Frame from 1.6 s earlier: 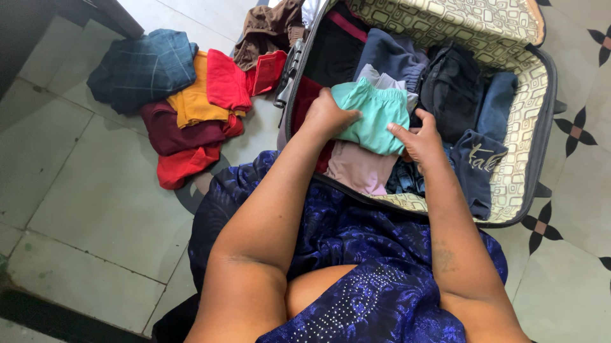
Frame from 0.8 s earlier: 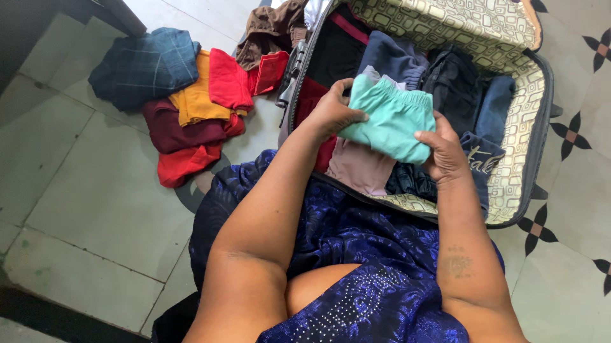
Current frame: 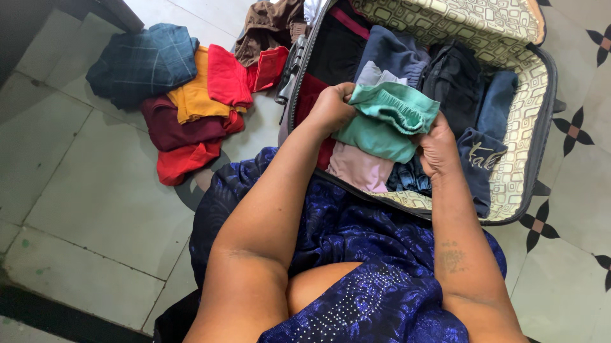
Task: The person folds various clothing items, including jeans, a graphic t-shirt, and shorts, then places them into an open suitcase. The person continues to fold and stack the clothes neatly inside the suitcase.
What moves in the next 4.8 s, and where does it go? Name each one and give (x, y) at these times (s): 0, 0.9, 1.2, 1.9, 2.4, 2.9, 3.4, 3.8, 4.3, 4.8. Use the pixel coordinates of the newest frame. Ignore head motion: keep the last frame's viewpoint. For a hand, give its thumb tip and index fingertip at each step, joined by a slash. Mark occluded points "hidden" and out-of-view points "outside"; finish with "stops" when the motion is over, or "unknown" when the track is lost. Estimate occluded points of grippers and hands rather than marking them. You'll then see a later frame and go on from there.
mint green shorts: (388, 119) (373, 135) (379, 115) (384, 110) (384, 120) (382, 117) (381, 117) (379, 115) (388, 114) (384, 115)
left hand: (360, 111)/(364, 90) (340, 119)/(348, 116) (349, 95)/(333, 76) (347, 122)/(347, 107) (364, 83)/(351, 75) (360, 116)/(334, 83) (346, 116)/(335, 87) (355, 106)/(340, 82) (357, 117)/(369, 88) (369, 117)/(371, 110)
right hand: (408, 134)/(419, 105) (402, 159)/(394, 145) (429, 120)/(435, 112) (414, 143)/(416, 129) (438, 110)/(434, 104) (417, 123)/(411, 115) (401, 134)/(410, 115) (400, 125)/(416, 112) (376, 128)/(379, 124) (385, 121)/(385, 118)

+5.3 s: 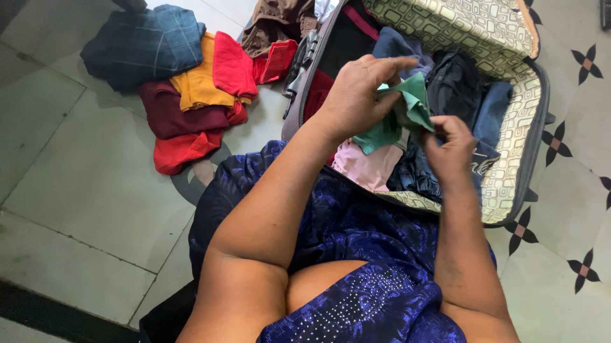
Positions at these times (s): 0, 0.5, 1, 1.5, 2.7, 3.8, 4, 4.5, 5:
mint green shorts: (399, 111) (491, 142) (458, 87) (396, 122) (387, 122) (392, 123) (392, 122) (394, 124) (403, 127)
left hand: (398, 96)/(410, 70) (434, 121)/(435, 110) (411, 120)/(415, 105) (355, 149)/(362, 145) (357, 97)/(354, 93) (369, 119)/(350, 98) (369, 122)/(353, 92) (376, 117)/(368, 74) (389, 120)/(401, 65)
right hand: (421, 125)/(427, 122) (549, 146)/(559, 146) (523, 118)/(527, 119) (422, 178)/(419, 172) (419, 113)/(425, 108) (412, 129)/(421, 122) (414, 128)/(415, 128) (431, 130)/(425, 134) (441, 130)/(417, 121)

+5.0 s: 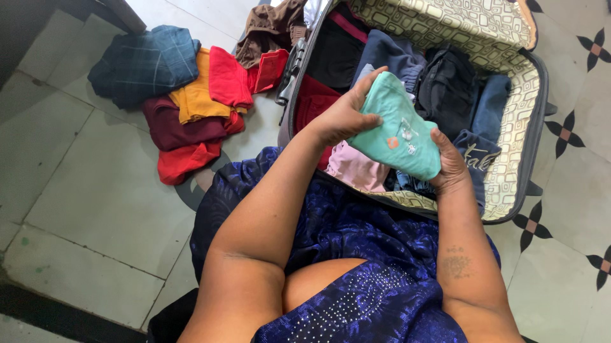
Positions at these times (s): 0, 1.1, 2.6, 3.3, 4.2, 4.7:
mint green shorts: (395, 129) (391, 121) (386, 118) (366, 106) (383, 99) (374, 97)
left hand: (378, 124)/(386, 69) (356, 98)/(350, 90) (371, 90)/(363, 89) (368, 84)/(366, 76) (384, 95)/(383, 85) (372, 97)/(380, 87)
right hand: (433, 129)/(410, 121) (428, 127)/(447, 120) (416, 138)/(411, 121) (388, 137)/(365, 138) (406, 129)/(405, 126) (364, 145)/(380, 118)

